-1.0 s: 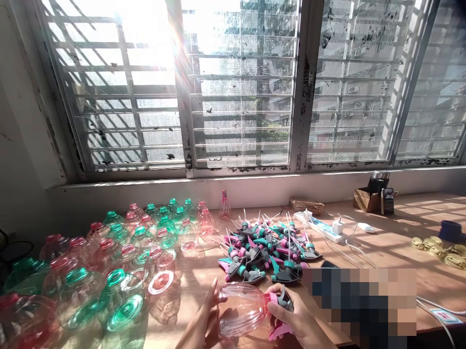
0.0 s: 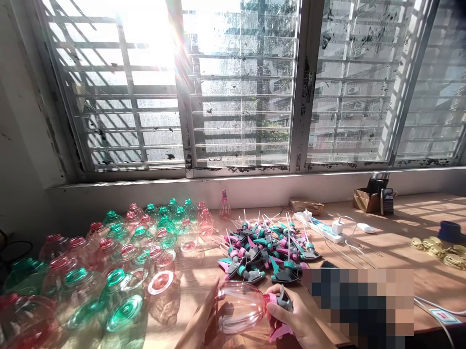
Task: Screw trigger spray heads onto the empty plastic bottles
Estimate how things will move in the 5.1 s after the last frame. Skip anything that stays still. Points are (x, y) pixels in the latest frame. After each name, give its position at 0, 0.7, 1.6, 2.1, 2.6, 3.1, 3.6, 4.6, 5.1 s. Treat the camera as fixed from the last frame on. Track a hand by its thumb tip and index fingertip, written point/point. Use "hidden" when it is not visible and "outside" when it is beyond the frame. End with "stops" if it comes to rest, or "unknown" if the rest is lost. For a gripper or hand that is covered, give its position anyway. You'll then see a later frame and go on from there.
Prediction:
right hand: (267, 304)/(269, 299) (268, 303)/(268, 299) (269, 303)/(268, 298) (267, 307)/(267, 301) (268, 308)/(267, 302) (267, 313)/(266, 303) (267, 315)/(265, 304) (266, 305)/(267, 299) (268, 305)/(267, 299)

